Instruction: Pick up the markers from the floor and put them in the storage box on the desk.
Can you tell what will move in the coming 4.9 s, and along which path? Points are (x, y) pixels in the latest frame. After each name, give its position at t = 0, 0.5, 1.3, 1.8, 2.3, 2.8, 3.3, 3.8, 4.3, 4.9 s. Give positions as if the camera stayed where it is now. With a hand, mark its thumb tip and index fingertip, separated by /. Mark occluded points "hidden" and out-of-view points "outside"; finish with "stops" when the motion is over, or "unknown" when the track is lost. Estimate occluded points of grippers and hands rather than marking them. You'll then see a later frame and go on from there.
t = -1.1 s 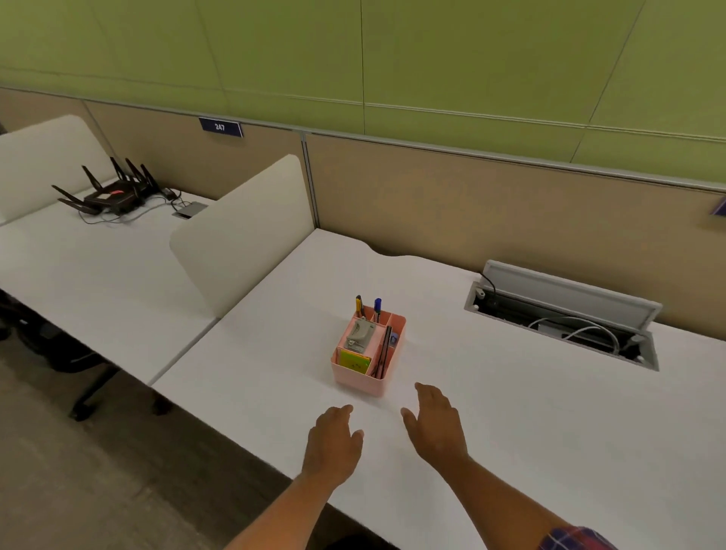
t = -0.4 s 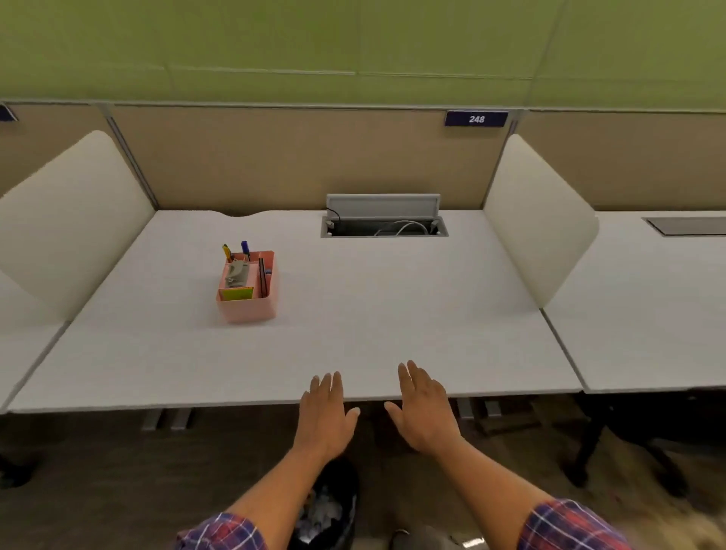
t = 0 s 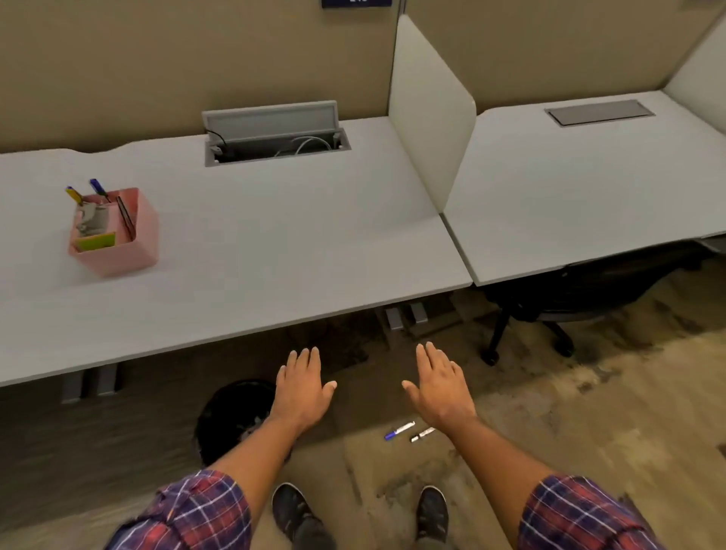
white marker with blue cap: (399, 430) (399, 430) (399, 430) (403, 436) (404, 449) (421, 416) (433, 401) (401, 394) (279, 355) (177, 332)
blue-capped marker with red label: (422, 434) (422, 434) (422, 434) (424, 445) (422, 434) (423, 408) (434, 396) (404, 388) (290, 350) (194, 329)
left hand: (335, 379)/(314, 348) (408, 417)/(386, 392) (390, 437)/(386, 428) (389, 440)/(390, 437) (396, 451)/(400, 447) (412, 410)/(412, 406) (422, 382)/(418, 386) (388, 373)/(381, 370) (276, 335)/(269, 330) (183, 309)/(164, 294)
right hand: (411, 381)/(427, 346) (496, 432)/(504, 402) (436, 441)/(434, 427) (434, 447)/(425, 440) (427, 439)/(427, 438) (424, 415)/(427, 413) (436, 398)/(436, 397) (400, 389)/(401, 386) (286, 352)/(284, 347) (168, 304)/(165, 296)

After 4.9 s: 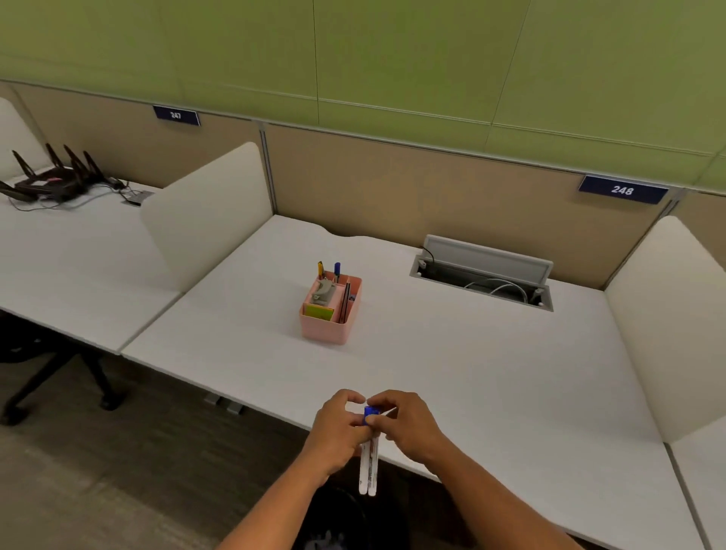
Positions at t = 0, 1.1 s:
white marker with blue cap: (365, 451) (344, 260)
blue-capped marker with red label: (374, 451) (347, 270)
left hand: (377, 428)/(367, 403) (334, 286)/(325, 278)
right hand: (369, 417)/(367, 405) (355, 250)/(351, 244)

